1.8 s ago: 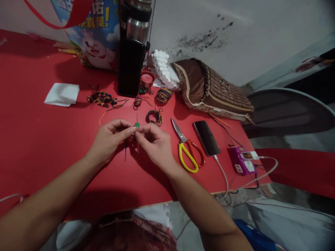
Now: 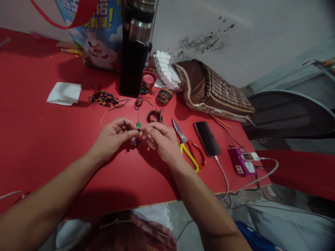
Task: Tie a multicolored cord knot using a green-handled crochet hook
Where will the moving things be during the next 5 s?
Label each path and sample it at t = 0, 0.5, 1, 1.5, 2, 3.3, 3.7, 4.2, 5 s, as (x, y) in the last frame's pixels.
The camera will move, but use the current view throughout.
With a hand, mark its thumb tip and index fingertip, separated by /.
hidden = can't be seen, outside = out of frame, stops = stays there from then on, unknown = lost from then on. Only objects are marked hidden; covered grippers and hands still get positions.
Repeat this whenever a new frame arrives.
left hand: (141, 131)/(135, 130) (143, 133)/(137, 131) (142, 137)/(137, 134) (141, 138)/(137, 136) (142, 137)/(138, 136) (140, 139)/(135, 137) (141, 141)/(136, 139) (141, 140)/(135, 137) (140, 137)/(135, 134)
right hand: (143, 127)/(141, 130) (137, 134)/(142, 132) (139, 136)/(142, 136) (140, 136)/(142, 137) (138, 138)/(142, 136) (135, 141)/(137, 136) (136, 137)/(139, 138) (137, 134)/(140, 136) (135, 132)/(140, 134)

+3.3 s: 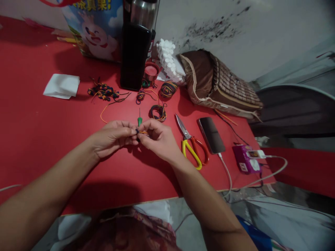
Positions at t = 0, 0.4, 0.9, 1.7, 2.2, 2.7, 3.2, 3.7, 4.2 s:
right hand: (136, 137)/(139, 132) (137, 133)/(140, 134) (138, 130)/(141, 131) (136, 128)/(141, 130) (138, 128)/(142, 131) (136, 130)/(141, 132) (140, 131)/(142, 127) (137, 136)/(134, 138) (136, 138)/(134, 140)

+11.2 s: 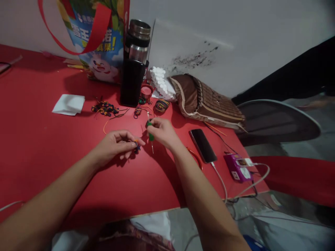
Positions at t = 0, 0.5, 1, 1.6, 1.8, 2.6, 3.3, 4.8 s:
multicolored cord knot: (137, 146) (130, 135) (134, 138) (127, 134) (129, 136) (130, 136) (131, 135) (133, 138)
green-handled crochet hook: (150, 131) (151, 126) (149, 132) (141, 139) (137, 142) (138, 142) (137, 139) (128, 156)
left hand: (140, 144)/(135, 146) (133, 129)/(130, 135) (138, 135)/(135, 135) (130, 129)/(128, 132) (130, 132)/(129, 133) (132, 133)/(131, 130) (134, 133)/(135, 128) (136, 134)/(133, 136)
right hand: (147, 128)/(147, 130) (144, 127)/(141, 127) (136, 133)/(137, 134) (138, 137)/(135, 150) (132, 142)/(130, 155) (132, 140)/(129, 151) (132, 138)/(131, 150) (139, 137)/(136, 139)

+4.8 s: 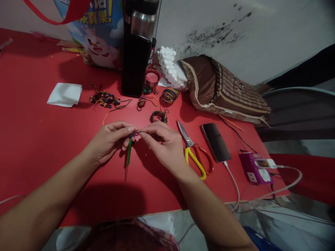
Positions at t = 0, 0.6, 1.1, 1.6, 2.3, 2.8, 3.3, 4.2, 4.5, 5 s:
green-handled crochet hook: (128, 155) (132, 159) (133, 157) (133, 157) (142, 148) (147, 144) (149, 145) (154, 144) (157, 143) (167, 127)
left hand: (138, 129)/(135, 131) (143, 140)/(141, 140) (142, 137)/(137, 137) (140, 135)/(134, 134) (131, 128)/(130, 125) (137, 129)/(133, 127) (135, 128)/(131, 127) (134, 127)/(130, 128) (134, 127)/(130, 128) (139, 130)/(135, 133)
right hand: (141, 133)/(138, 135) (140, 130)/(140, 135) (139, 136)/(137, 138) (142, 138)/(133, 139) (134, 141)/(130, 128) (138, 139)/(131, 130) (140, 139)/(131, 130) (142, 136)/(132, 132) (144, 136)/(133, 132) (159, 119)/(146, 111)

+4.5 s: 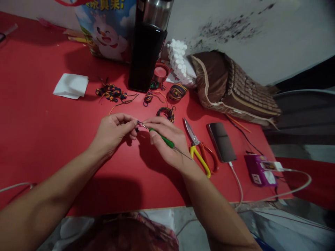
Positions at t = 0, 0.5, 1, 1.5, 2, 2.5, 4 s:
green-handled crochet hook: (164, 139) (176, 123) (162, 136) (163, 135) (162, 135) (163, 135) (166, 133)
left hand: (141, 122)/(137, 123) (147, 126)/(142, 128) (146, 127)/(144, 128) (145, 125)/(142, 126) (144, 122)/(141, 122) (145, 123)/(142, 121) (143, 118)/(138, 120)
right hand: (151, 131)/(141, 127) (169, 114)/(155, 106) (145, 129)/(141, 126) (146, 127)/(144, 130) (145, 127)/(144, 131) (144, 127)/(145, 131) (148, 129)/(149, 130)

